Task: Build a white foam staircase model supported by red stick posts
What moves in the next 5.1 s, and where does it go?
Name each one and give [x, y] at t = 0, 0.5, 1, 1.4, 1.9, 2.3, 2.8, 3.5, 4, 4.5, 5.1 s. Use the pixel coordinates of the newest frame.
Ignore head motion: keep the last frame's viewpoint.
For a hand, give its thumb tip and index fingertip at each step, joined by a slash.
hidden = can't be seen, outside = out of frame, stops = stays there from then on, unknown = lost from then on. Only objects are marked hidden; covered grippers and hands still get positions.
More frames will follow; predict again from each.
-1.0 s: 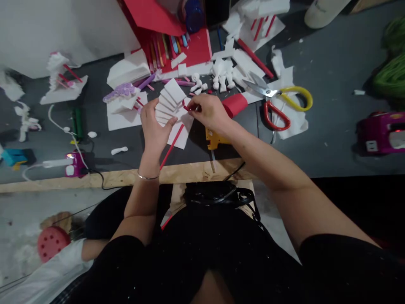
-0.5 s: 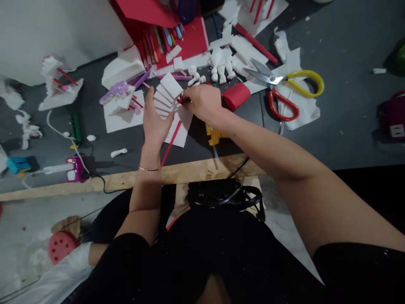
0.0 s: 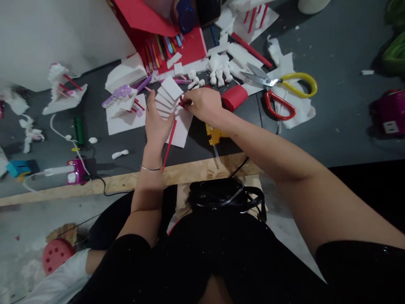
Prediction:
white foam staircase model: [172, 107] [174, 115] [172, 114] [172, 115] [172, 115] [176, 114] [174, 115] [173, 113] [178, 116] [169, 121] [166, 120]
short red stick: [184, 102] [191, 82] [186, 91] hidden hidden hidden [187, 94] [189, 93] [191, 91] [186, 105] [183, 111]
long red stick: [170, 145] [161, 146] [159, 143] [159, 143] [159, 143] [159, 143] [159, 143] [156, 143] [155, 148] [155, 152] [155, 152]
left hand: [177, 115]/[155, 89] [176, 124]/[160, 92] [172, 123]/[160, 91] [174, 123]/[164, 92] [175, 127]/[167, 96] [186, 118]/[180, 94] [180, 127]/[168, 91] [178, 122]/[165, 88] [182, 124]/[176, 87] [170, 123]/[177, 102] [160, 135]/[160, 116]
right hand: [187, 105]/[182, 105] [191, 92]/[189, 91] [188, 99]/[181, 98] [186, 102]/[179, 102] [189, 102]/[180, 100] [176, 100]/[184, 102] [188, 104]/[181, 102] [187, 101]/[182, 100] [190, 97]/[184, 97] [191, 111]/[185, 109] [188, 113]/[183, 113]

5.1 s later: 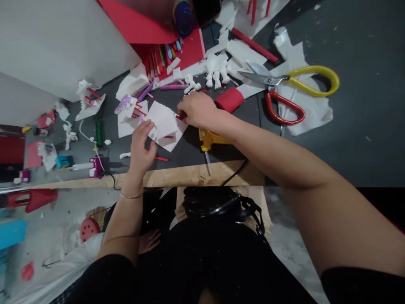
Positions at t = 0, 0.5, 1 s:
left hand: [156, 141]/[156, 123] [175, 140]/[159, 114] [171, 147]/[158, 144]
right hand: [185, 118]/[181, 118] [176, 115]/[180, 114] [188, 109]/[187, 113]

